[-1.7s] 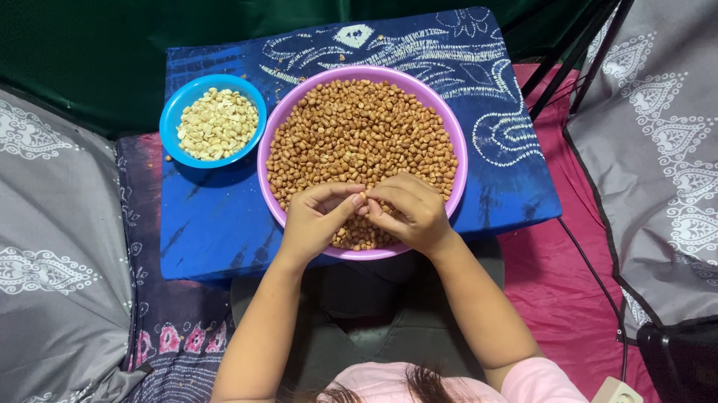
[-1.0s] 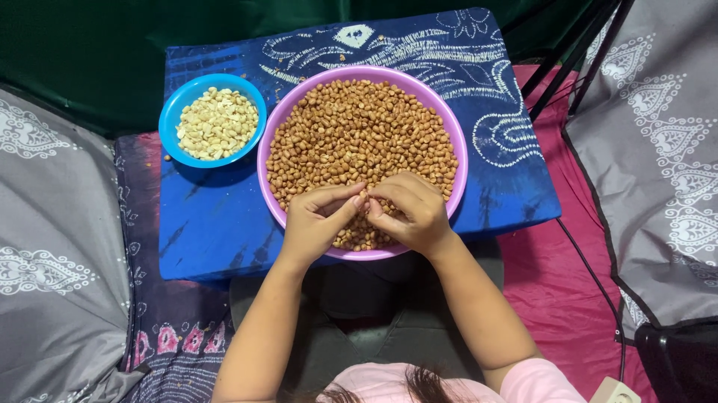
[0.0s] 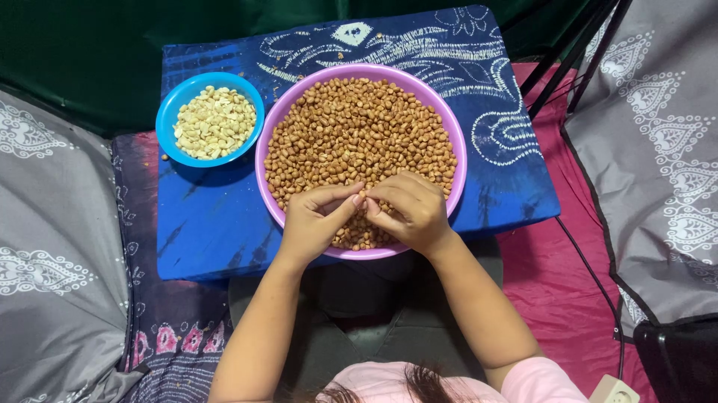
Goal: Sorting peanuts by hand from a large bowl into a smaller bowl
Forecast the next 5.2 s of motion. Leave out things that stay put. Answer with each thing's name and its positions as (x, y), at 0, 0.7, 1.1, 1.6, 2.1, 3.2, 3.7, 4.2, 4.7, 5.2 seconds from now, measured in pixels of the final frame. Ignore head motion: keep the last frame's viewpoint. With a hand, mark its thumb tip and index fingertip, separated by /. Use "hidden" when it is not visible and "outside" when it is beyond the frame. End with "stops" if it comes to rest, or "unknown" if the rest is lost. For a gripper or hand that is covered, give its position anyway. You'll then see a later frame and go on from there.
right hand: (364, 197)/(366, 199) (373, 192)/(374, 196) (366, 200)/(365, 196) (366, 195)/(367, 196) (383, 190)/(377, 196) (364, 198)/(364, 197) stops

